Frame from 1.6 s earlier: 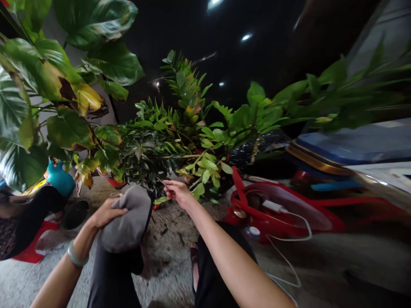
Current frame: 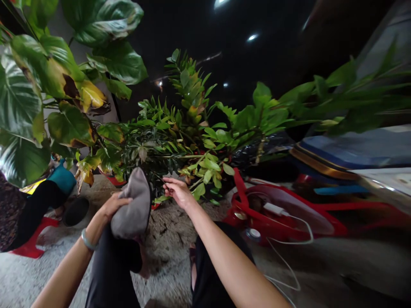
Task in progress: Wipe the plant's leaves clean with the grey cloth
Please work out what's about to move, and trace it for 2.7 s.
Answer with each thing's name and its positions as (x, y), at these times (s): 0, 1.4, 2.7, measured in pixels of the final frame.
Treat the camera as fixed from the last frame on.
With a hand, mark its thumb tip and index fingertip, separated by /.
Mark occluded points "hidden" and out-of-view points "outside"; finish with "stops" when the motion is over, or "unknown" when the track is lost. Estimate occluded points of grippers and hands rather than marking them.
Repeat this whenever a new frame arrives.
grey cloth: (133, 206) (148, 188) (140, 152)
left hand: (134, 196)/(134, 194) (146, 180)/(148, 176) (137, 156)/(137, 152)

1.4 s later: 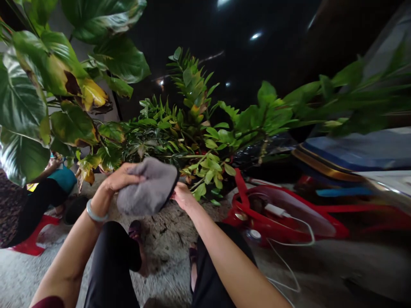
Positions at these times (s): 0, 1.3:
grey cloth: (148, 187) (140, 152)
left hand: (145, 180)/(148, 175) (136, 156)/(137, 151)

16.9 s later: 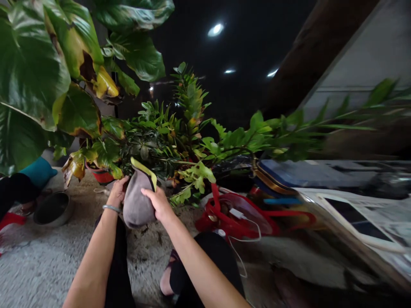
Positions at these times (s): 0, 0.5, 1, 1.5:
grey cloth: (139, 197) (150, 210) (146, 226) (132, 204)
right hand: (140, 190)/(141, 187) (160, 195)/(155, 203) (145, 202)/(142, 206) (155, 172)/(158, 163)

